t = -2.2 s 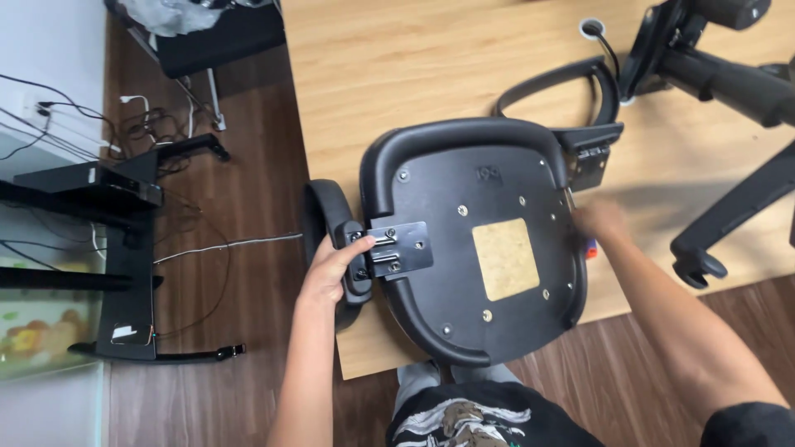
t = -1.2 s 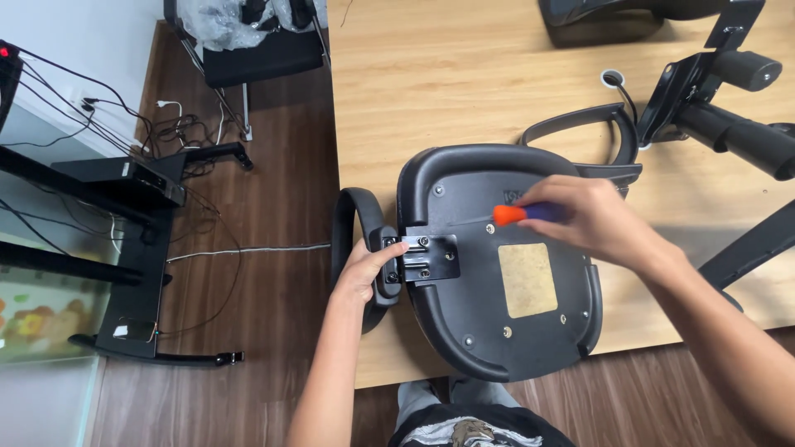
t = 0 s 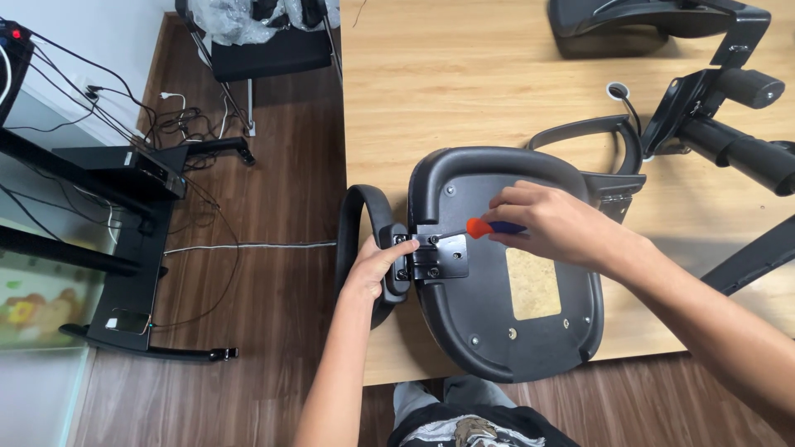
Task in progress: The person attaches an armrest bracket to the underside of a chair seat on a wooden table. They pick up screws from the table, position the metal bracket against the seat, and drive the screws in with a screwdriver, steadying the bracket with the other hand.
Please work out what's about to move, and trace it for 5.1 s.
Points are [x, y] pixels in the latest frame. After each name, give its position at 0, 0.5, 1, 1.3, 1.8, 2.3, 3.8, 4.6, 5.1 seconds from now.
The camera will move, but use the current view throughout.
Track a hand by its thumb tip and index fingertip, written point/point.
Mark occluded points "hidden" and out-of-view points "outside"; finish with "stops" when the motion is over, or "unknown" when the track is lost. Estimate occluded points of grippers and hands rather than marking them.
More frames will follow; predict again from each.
screwdriver with orange and blue handle: [477, 227] [465, 228] [459, 222] [458, 222] [455, 222] [462, 220] [458, 224] stops
right hand: [496, 242]/[489, 220] [497, 235]/[464, 220] [471, 228]/[463, 192] [466, 205]/[488, 190] [463, 210]/[484, 193] [473, 215]/[481, 185] [471, 228]/[470, 195] [456, 212]/[466, 192] [451, 218]/[479, 208]

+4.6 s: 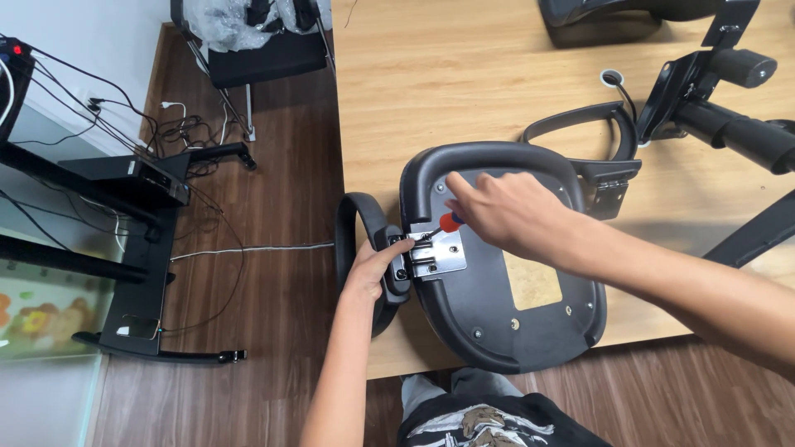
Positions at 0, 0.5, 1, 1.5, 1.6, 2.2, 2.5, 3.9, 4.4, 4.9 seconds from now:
screwdriver with orange and blue handle: [448, 222] [450, 221] [448, 219] [447, 221] [446, 222] [453, 226] [444, 226] [433, 233] [432, 235] [444, 227]
right hand: [449, 210]/[459, 190] [446, 217]/[473, 206] [448, 221]/[470, 199] [460, 227]/[464, 201] [449, 228]/[466, 202] [465, 232]/[477, 214] [448, 231]/[469, 217] [442, 226]/[455, 217] [450, 217]/[469, 217] [452, 219]/[467, 214]

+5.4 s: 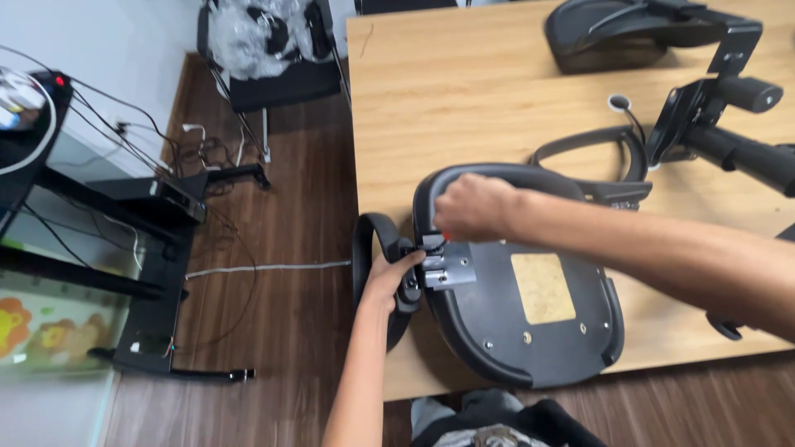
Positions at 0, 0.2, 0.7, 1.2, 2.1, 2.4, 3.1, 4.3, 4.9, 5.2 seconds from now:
screwdriver with orange and blue handle: [446, 236] [449, 231] [473, 151] [508, 158] [481, 169] [463, 175] [464, 176] [516, 255] [507, 266] [502, 267]
black chair seat: [517, 273] [516, 271] [512, 271] [510, 279] [547, 264] [543, 258] [543, 258] [550, 275] [544, 280] [544, 280]
black armrest with metal bracket: [402, 273] [404, 271] [394, 277] [386, 297] [439, 280] [439, 276] [436, 268] [439, 272] stops
small black screw: [436, 251] [438, 250] [475, 256] stops
left hand: [422, 254]/[417, 249] [424, 254]/[417, 250] [417, 260]/[411, 256] [404, 281]/[396, 274] [464, 263]/[451, 261] [461, 259]/[449, 259] [457, 250]/[446, 252] [458, 253]/[456, 256] [461, 260]/[458, 260] [459, 260]/[456, 258]
right hand: [454, 226]/[468, 222] [462, 229]/[472, 218] [482, 160]/[506, 154] [511, 163]/[520, 163] [483, 178]/[484, 177] [468, 180]/[463, 179] [466, 187]/[461, 178] [495, 272]/[488, 273] [491, 287]/[482, 287] [487, 290]/[479, 289]

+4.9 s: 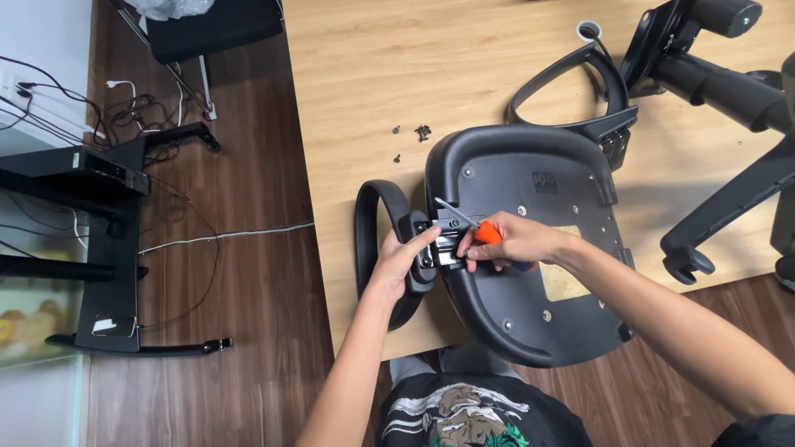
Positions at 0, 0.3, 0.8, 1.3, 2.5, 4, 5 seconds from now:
screwdriver with orange and blue handle: [487, 232] [482, 233] [488, 234] [522, 228] [473, 236] [484, 238] [493, 232]
right hand: [471, 256]/[462, 256] [467, 259]/[458, 258] [477, 251]/[473, 236] [536, 245]/[532, 217] [482, 246]/[480, 222] [491, 218]/[495, 204] [501, 206]/[524, 193]

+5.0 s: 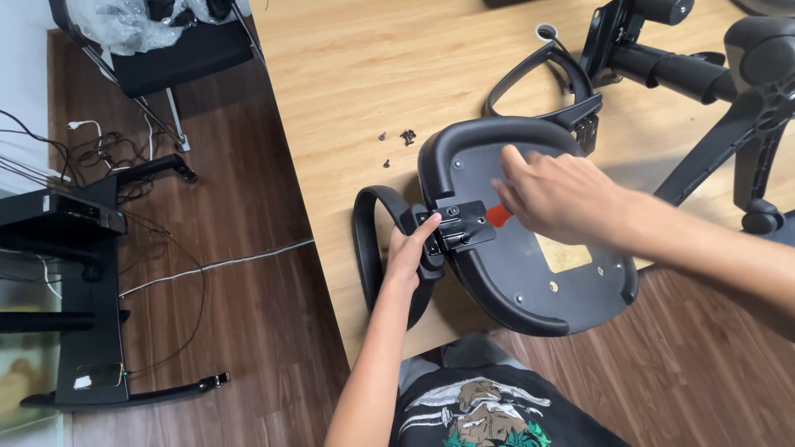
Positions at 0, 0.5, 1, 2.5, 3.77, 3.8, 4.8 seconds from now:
right hand: [503, 189]/[521, 176] [504, 206]/[514, 183] [514, 215]/[511, 189] [488, 199]/[502, 178] [492, 206]/[521, 194] [492, 209]/[519, 193] [505, 227]/[529, 205]

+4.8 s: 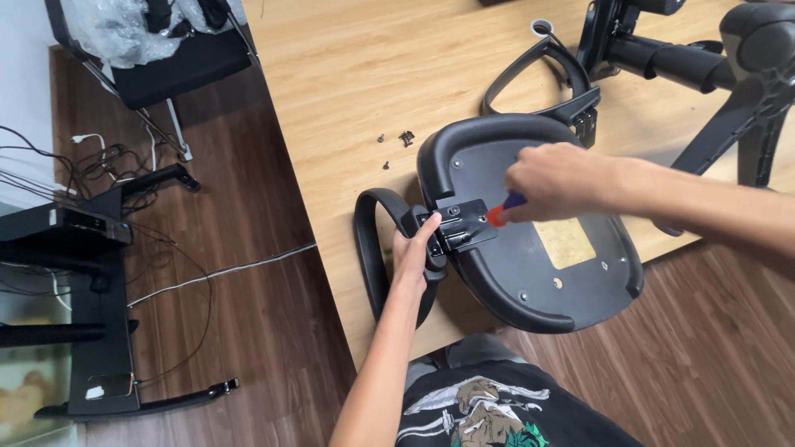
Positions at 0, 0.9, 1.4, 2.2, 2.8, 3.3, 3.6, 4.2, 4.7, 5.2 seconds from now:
screwdriver with orange and blue handle: [497, 216] [497, 216] [467, 130] [437, 89] [461, 75] [485, 102] [497, 118] [533, 159] [503, 168] hidden
black armrest with metal bracket: [425, 241] [425, 240] [421, 224] [425, 226] [425, 226] [425, 226] [425, 226] [413, 231] [413, 230] [403, 233]
small black screw: [466, 238] [468, 235] [461, 216] stops
small black screw: [380, 138] [380, 138] [380, 138] [383, 143] [391, 99] [415, 115] [427, 129] [480, 181] [474, 197] [478, 197]
left hand: [437, 216]/[434, 218] [436, 216]/[436, 219] [393, 195]/[400, 233] [386, 147]/[381, 138] [388, 102]/[391, 100] [405, 116]/[412, 111] [419, 129]/[425, 121] [476, 186]/[485, 170] [470, 195]/[478, 184] [384, 218]/[383, 234]
right hand: [503, 223]/[527, 200] [506, 225]/[526, 204] [477, 136]/[477, 126] [442, 92]/[446, 91] [468, 81]/[470, 73] [493, 108]/[495, 94] [508, 126]/[507, 112] [546, 169]/[540, 147] [510, 181]/[515, 160] [483, 180]/[489, 165]

